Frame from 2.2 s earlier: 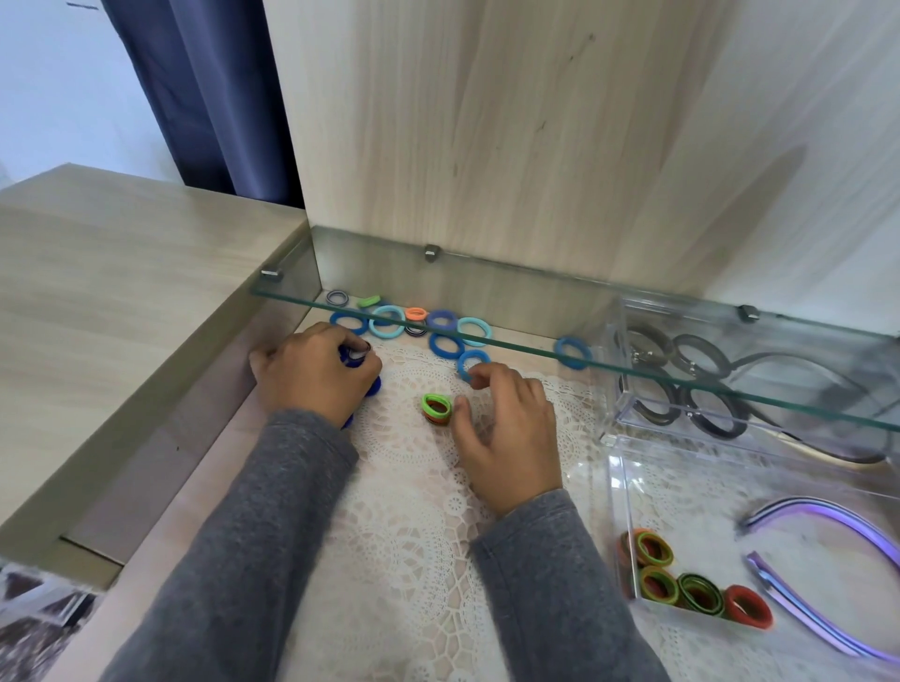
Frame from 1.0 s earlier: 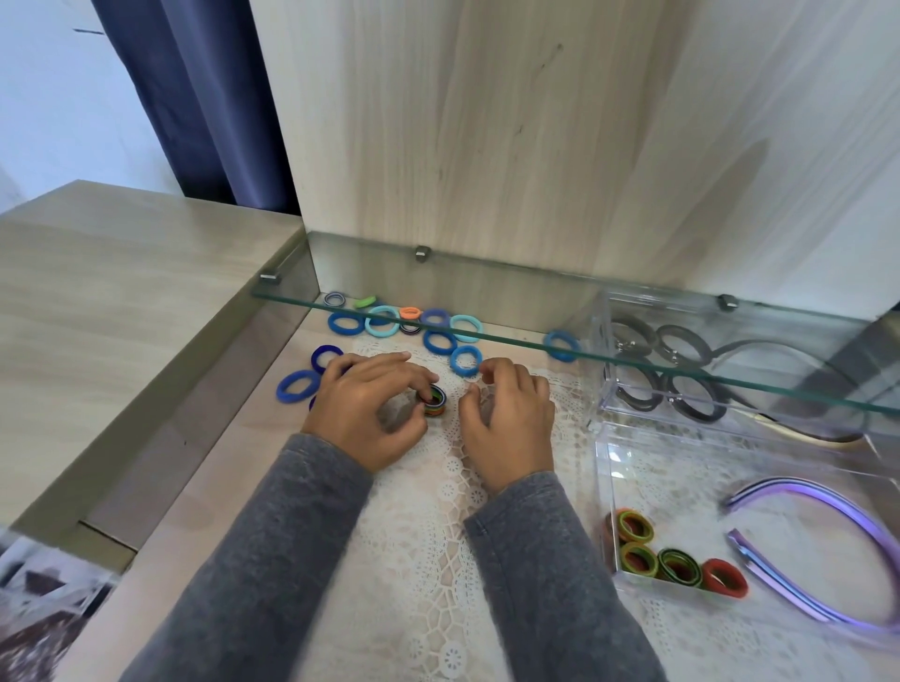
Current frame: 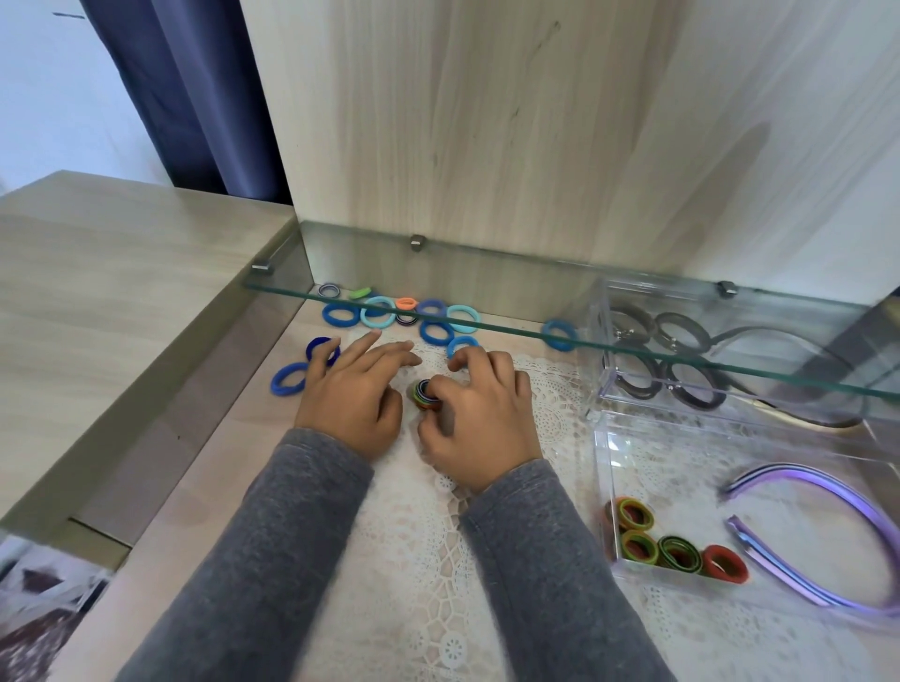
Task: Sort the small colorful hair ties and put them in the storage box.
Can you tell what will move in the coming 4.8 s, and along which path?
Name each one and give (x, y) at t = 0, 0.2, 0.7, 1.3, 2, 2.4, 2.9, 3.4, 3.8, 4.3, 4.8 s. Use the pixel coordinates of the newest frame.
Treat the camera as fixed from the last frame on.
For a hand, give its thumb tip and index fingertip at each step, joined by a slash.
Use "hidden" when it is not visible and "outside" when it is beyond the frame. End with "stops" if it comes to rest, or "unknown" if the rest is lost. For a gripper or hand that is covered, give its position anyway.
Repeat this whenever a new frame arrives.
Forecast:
stack of green and multicolored hair ties: (423, 395) (431, 404) (458, 445) (545, 462) (680, 500) (667, 506) (670, 518) stops
left hand: (385, 393)/(414, 364) (388, 396)/(416, 372) (408, 446)/(456, 413) (488, 473)/(535, 433) (633, 486)/(676, 469) (602, 490)/(647, 475) (621, 521)/(653, 503) (627, 550)/(675, 520) (621, 550)/(673, 509) (659, 515)/(653, 488) (663, 516)/(655, 492)
right hand: (427, 415)/(431, 400) (428, 419)/(437, 409) (450, 431)/(449, 430) (533, 458)/(530, 447) (666, 508)/(656, 485) (679, 500)/(643, 484) (689, 501)/(651, 498) (705, 509)/(652, 517) (676, 491)/(683, 497) (657, 498)/(688, 508) (680, 448)/(691, 510)

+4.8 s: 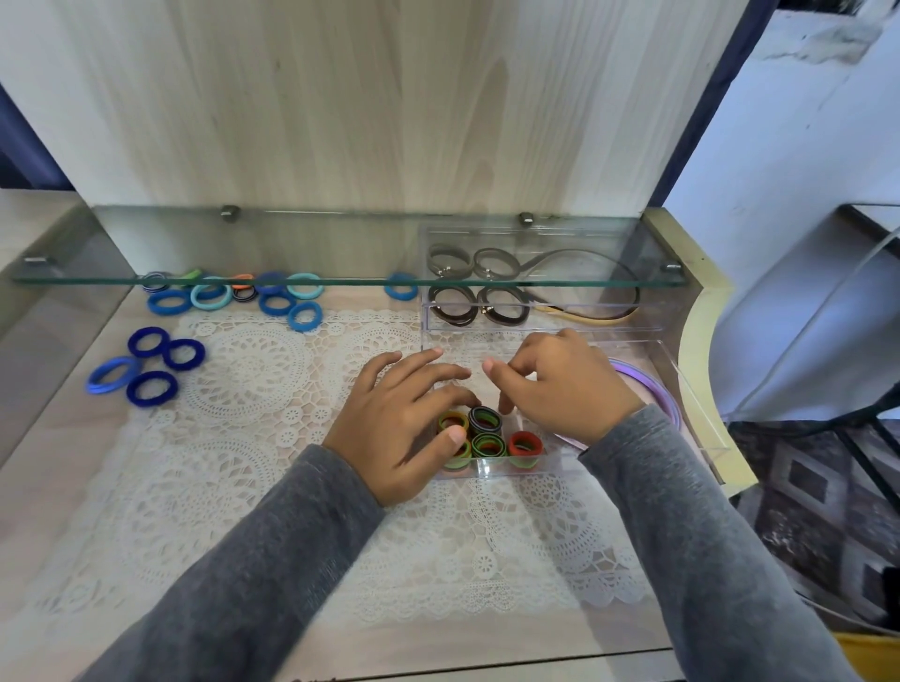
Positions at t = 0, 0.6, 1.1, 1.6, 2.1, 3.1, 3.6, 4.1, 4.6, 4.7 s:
left hand: (463, 414)/(474, 401) (454, 400)/(466, 398) (448, 394)/(461, 400) (450, 395)/(454, 409) (451, 395)/(455, 408) (455, 403)/(471, 402) (413, 376)/(429, 368) (247, 381)/(235, 346) (199, 356)/(178, 321) (193, 347)/(172, 313)
right hand: (482, 357)/(504, 409) (479, 342)/(494, 403) (470, 350)/(490, 403) (462, 356)/(496, 406) (459, 357)/(494, 408) (502, 337)/(503, 405) (473, 348)/(482, 373) (297, 381)/(294, 338) (247, 363)/(261, 318) (242, 359)/(256, 313)

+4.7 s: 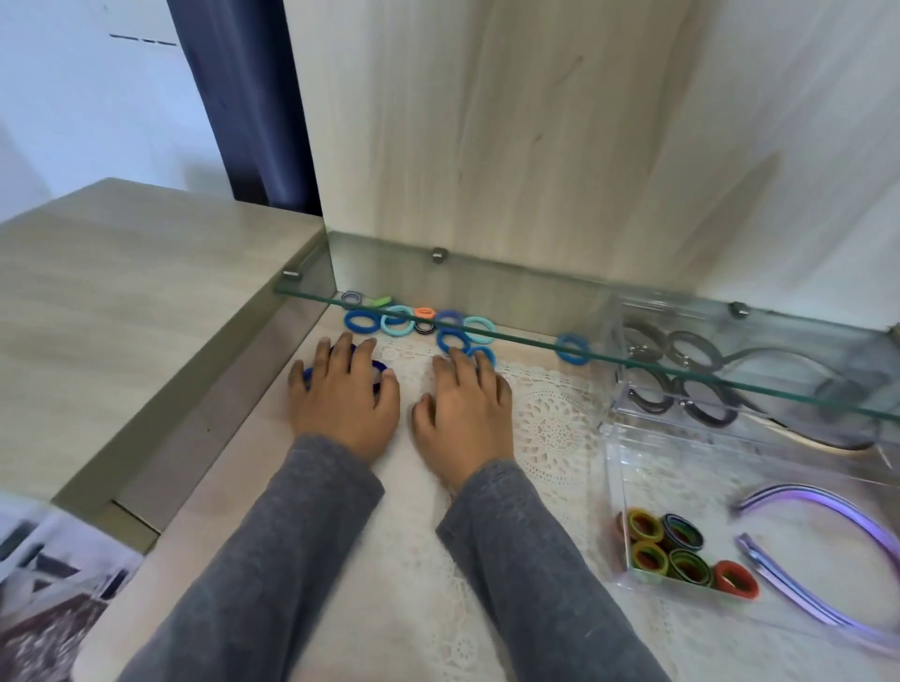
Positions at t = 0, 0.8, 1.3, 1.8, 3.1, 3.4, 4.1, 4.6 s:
small gray hair tie: (352, 298) (356, 299) (384, 334) (420, 378) (440, 414) stops
small black hair tie: (425, 328) (419, 333) (422, 359) (466, 387) (442, 409) stops
medium blue hair tie: (363, 321) (362, 325) (361, 327) (394, 400) (406, 403) stops
left hand: (383, 371)/(367, 334) (373, 317)/(362, 306) (362, 322)/(347, 323) (433, 391)/(420, 378) (392, 390)/(400, 375) (387, 384)/(393, 370) (369, 300)/(362, 314) (377, 306)/(377, 303)
right hand: (424, 393)/(439, 350) (415, 345)/(423, 324) (426, 371)/(426, 365) (468, 396)/(470, 390) (461, 415)/(451, 412) (464, 417)/(447, 412) (447, 327)/(442, 316) (429, 323)/(427, 320)

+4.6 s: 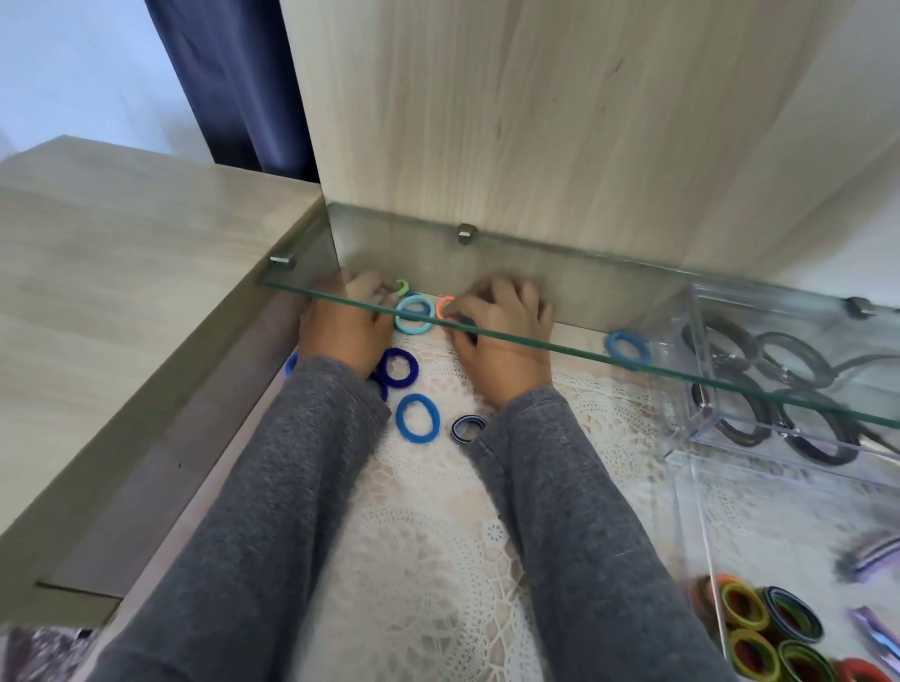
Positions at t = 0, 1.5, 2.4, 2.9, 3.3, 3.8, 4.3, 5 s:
small gray hair tie: (468, 430) (468, 430) (468, 430) (468, 430) (468, 430) (468, 430) (468, 430) (491, 477)
small black hair tie: (468, 427) (468, 427) (468, 427) (468, 427) (468, 427) (468, 427) (468, 427) (494, 475)
small lime green hair tie: (399, 288) (474, 424) (471, 424) (468, 427) (468, 427) (468, 427) (468, 427) (497, 473)
small orange hair tie: (446, 308) (509, 398) (513, 426) (505, 425) (478, 418) (471, 424) (473, 425) (505, 470)
left hand: (389, 295)/(388, 289) (477, 440)/(469, 421) (471, 445)/(475, 409) (470, 442)/(476, 403) (411, 407)/(425, 364) (412, 393)/(430, 354) (415, 401)/(441, 360) (430, 431)/(464, 407)
right hand: (452, 316)/(449, 312) (512, 407)/(514, 402) (508, 435)/(519, 422) (505, 433)/(505, 426) (496, 426)/(490, 421) (494, 441)/(474, 425) (493, 455)/(476, 438) (499, 473)/(484, 452)

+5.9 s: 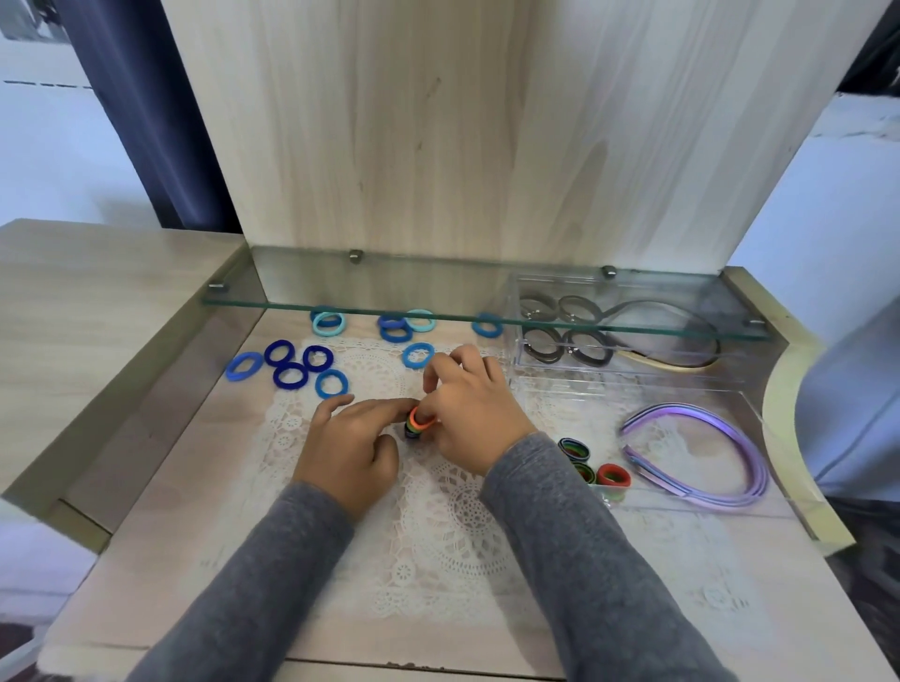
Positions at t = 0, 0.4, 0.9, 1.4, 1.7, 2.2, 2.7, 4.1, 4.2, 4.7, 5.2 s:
small gray hair tie: (412, 430) (483, 416) (590, 427) (597, 456) hidden hidden hidden hidden hidden hidden hidden
small black hair tie: (413, 427) (485, 412) (591, 422) (599, 453) hidden hidden hidden hidden hidden hidden hidden
small lime green hair tie: (416, 423) (488, 407) (597, 415) (602, 447) (604, 455) hidden hidden hidden hidden hidden hidden
small orange hair tie: (420, 418) (494, 400) (602, 408) (602, 440) (603, 448) stops
left hand: (377, 441)/(416, 407) (453, 416)/(490, 386) (567, 414)/(605, 390) (555, 410)/(597, 393) (559, 409)/(594, 397) (555, 447)/(587, 441) (552, 459)/(599, 454) (550, 407)/(555, 431) (545, 407)/(549, 432) (542, 408)/(546, 428) (437, 397)/(442, 374)
right hand: (414, 417)/(401, 408) (483, 409)/(476, 395) (589, 425)/(582, 410) (602, 448)/(577, 435) (629, 443)/(581, 434) (616, 449)/(588, 442) (629, 447)/(590, 458) (643, 434)/(607, 445) (644, 433)/(615, 454) (645, 436)/(619, 449) (517, 392)/(494, 377)

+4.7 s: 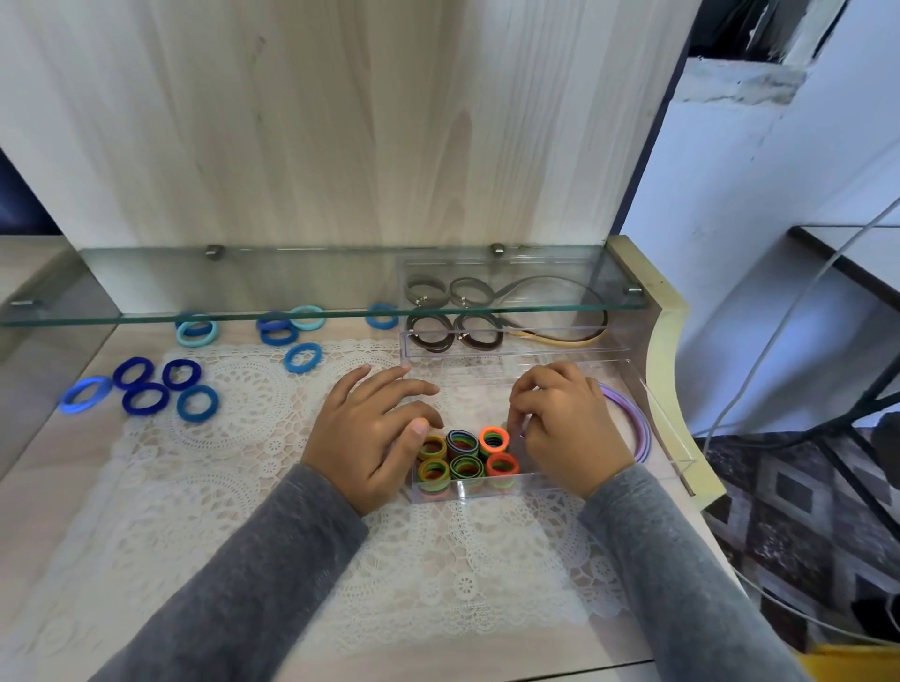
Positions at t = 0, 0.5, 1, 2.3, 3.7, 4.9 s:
medium blue hair tie: (198, 404) (198, 404) (193, 404) (246, 410) stops
sky blue hair tie: (302, 359) (302, 359) (296, 359) (298, 375) hidden (250, 408)
navy blue hair tie: (145, 398) (145, 398) (145, 398) (145, 398) (239, 390) (250, 401)
left hand: (420, 405)/(437, 423) (312, 405)/(320, 378) (195, 425)/(186, 399) (202, 407)/(205, 395) (240, 406)/(227, 408) (202, 412)/(202, 386)
right hand: (534, 418)/(514, 433) (385, 392)/(367, 377) (279, 387)/(302, 339) (300, 390)/(305, 380) (286, 380)/(293, 378) (279, 411)/(257, 394)

